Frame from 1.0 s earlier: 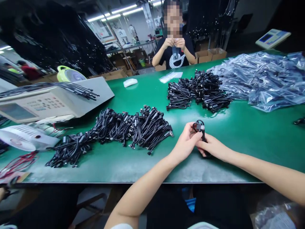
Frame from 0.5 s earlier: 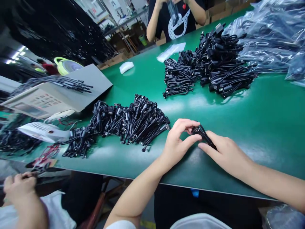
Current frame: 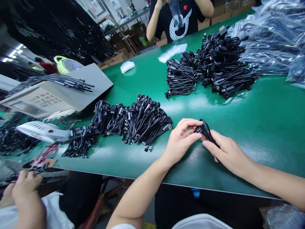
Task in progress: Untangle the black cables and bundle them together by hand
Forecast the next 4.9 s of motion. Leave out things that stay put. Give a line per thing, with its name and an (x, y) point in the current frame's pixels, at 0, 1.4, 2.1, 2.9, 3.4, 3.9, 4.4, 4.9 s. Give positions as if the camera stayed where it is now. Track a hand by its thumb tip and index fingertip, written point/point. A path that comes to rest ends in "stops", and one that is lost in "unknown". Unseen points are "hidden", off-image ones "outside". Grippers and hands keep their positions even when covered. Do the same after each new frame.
bundle of black cables: (206, 132) (236, 120) (246, 127) (236, 125) (233, 127) (224, 136) (220, 147) (215, 151)
left hand: (202, 136)/(202, 124) (210, 149)/(205, 134) (209, 146)/(204, 137) (206, 142)/(200, 135) (221, 161)/(214, 149) (175, 131)/(174, 125) (201, 137)/(192, 132) (205, 144)/(200, 137)
right hand: (203, 141)/(205, 144) (234, 119)/(235, 112) (238, 136)/(246, 135) (232, 128)/(239, 129) (226, 118)/(226, 115) (205, 133)/(203, 134) (198, 144)/(194, 142) (197, 152)/(197, 153)

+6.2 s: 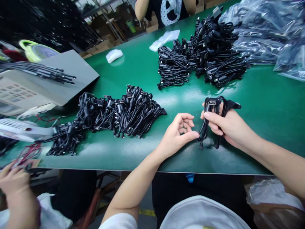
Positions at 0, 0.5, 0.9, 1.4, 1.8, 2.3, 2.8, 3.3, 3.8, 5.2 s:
bundle of black cables: (215, 116) (226, 109) (227, 108) (223, 111) (222, 112) (222, 112) (222, 112) (222, 112) (220, 113) (220, 120)
left hand: (201, 134)/(193, 119) (210, 143)/(203, 132) (205, 135)/(200, 134) (201, 132)/(198, 133) (201, 131)/(199, 132) (204, 135)/(199, 133) (204, 135)/(199, 133) (205, 135)/(199, 134) (204, 132)/(203, 128) (164, 123)/(161, 114)
right hand: (201, 114)/(212, 123) (208, 107)/(219, 110) (210, 105)/(225, 113) (208, 108)/(219, 112) (206, 109)/(218, 112) (208, 107)/(218, 113) (206, 108)/(217, 113) (208, 107)/(217, 113) (207, 108)/(213, 114) (206, 119)/(203, 111)

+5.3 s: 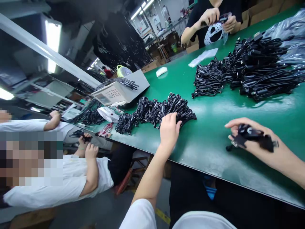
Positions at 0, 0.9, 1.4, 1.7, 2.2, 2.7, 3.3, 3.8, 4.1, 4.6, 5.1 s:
bundle of black cables: (250, 136) (251, 131) (241, 134) (240, 135) (239, 135) (244, 131) (244, 132) (269, 119) (269, 121) (266, 116) (262, 117)
left hand: (181, 121)/(180, 115) (228, 123)/(226, 116) (215, 117)/(207, 113) (217, 118)/(208, 114) (221, 123)/(217, 117) (221, 123)/(220, 115) (218, 119)/(220, 116) (240, 147)/(240, 141) (239, 145)/(233, 141) (234, 138)/(228, 129) (235, 139)/(229, 132)
right hand: (231, 138)/(227, 128) (231, 135)/(236, 138) (230, 142)/(234, 142) (229, 140)/(236, 144) (228, 136)/(222, 136) (227, 134)/(231, 137) (228, 135)/(231, 136) (254, 112)/(250, 109) (253, 120)/(251, 115) (255, 116)/(258, 111) (251, 115)/(252, 110)

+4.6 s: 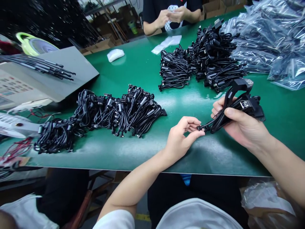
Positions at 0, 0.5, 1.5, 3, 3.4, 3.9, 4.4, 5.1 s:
bundle of black cables: (231, 108) (227, 109) (229, 111) (210, 127) (204, 133) (205, 132) (207, 132) (209, 132)
left hand: (205, 132)/(199, 124) (206, 134)/(200, 127) (211, 136)/(206, 131) (182, 113)/(186, 109) (179, 113)/(181, 116) (183, 111)/(183, 109) (179, 116)/(180, 103) (194, 122)/(197, 117)
right hand: (223, 109)/(225, 103) (218, 107)/(218, 102) (222, 106)/(218, 99) (205, 137)/(204, 133) (200, 136)/(199, 140) (201, 136)/(200, 139) (198, 134)/(201, 131) (198, 134)/(197, 127)

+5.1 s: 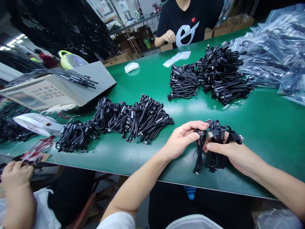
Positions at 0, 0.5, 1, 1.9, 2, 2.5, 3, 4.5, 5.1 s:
bundle of black cables: (215, 145) (214, 147) (217, 138) (232, 127) (232, 127) (232, 126) (225, 132) (214, 145) (213, 149)
left hand: (201, 134)/(204, 130) (203, 135)/(203, 131) (202, 133)/(200, 126) (211, 148)/(214, 150) (211, 147)/(214, 150) (216, 150)/(215, 150) (155, 129)/(153, 122) (203, 129)/(199, 126) (208, 134)/(196, 135)
right hand: (205, 146)/(204, 139) (202, 146)/(200, 132) (208, 133)/(208, 129) (224, 116)/(226, 116) (224, 117)/(226, 117) (226, 117)/(226, 117) (213, 136)/(211, 127) (216, 145)/(208, 143) (210, 143)/(204, 143)

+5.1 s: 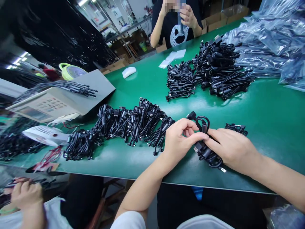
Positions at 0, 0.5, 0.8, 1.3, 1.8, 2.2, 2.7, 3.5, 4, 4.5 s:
bundle of black cables: (214, 146) (215, 143) (214, 141) (215, 141) (223, 130) (222, 133) (222, 132) (215, 142) (212, 146) (214, 144)
left hand: (208, 132)/(196, 133) (205, 130)/(196, 132) (202, 125)/(193, 128) (202, 122)/(195, 123) (188, 119)/(189, 120) (191, 126)/(192, 109) (187, 126)/(196, 117) (195, 127)/(205, 114) (189, 124)/(202, 111) (191, 125)/(204, 113)
right hand: (211, 141)/(205, 141) (208, 139)/(204, 139) (209, 138)/(204, 137) (209, 137)/(205, 136) (211, 135)/(209, 127) (210, 140)/(213, 130) (211, 140)/(214, 129) (209, 150)/(205, 133) unknown

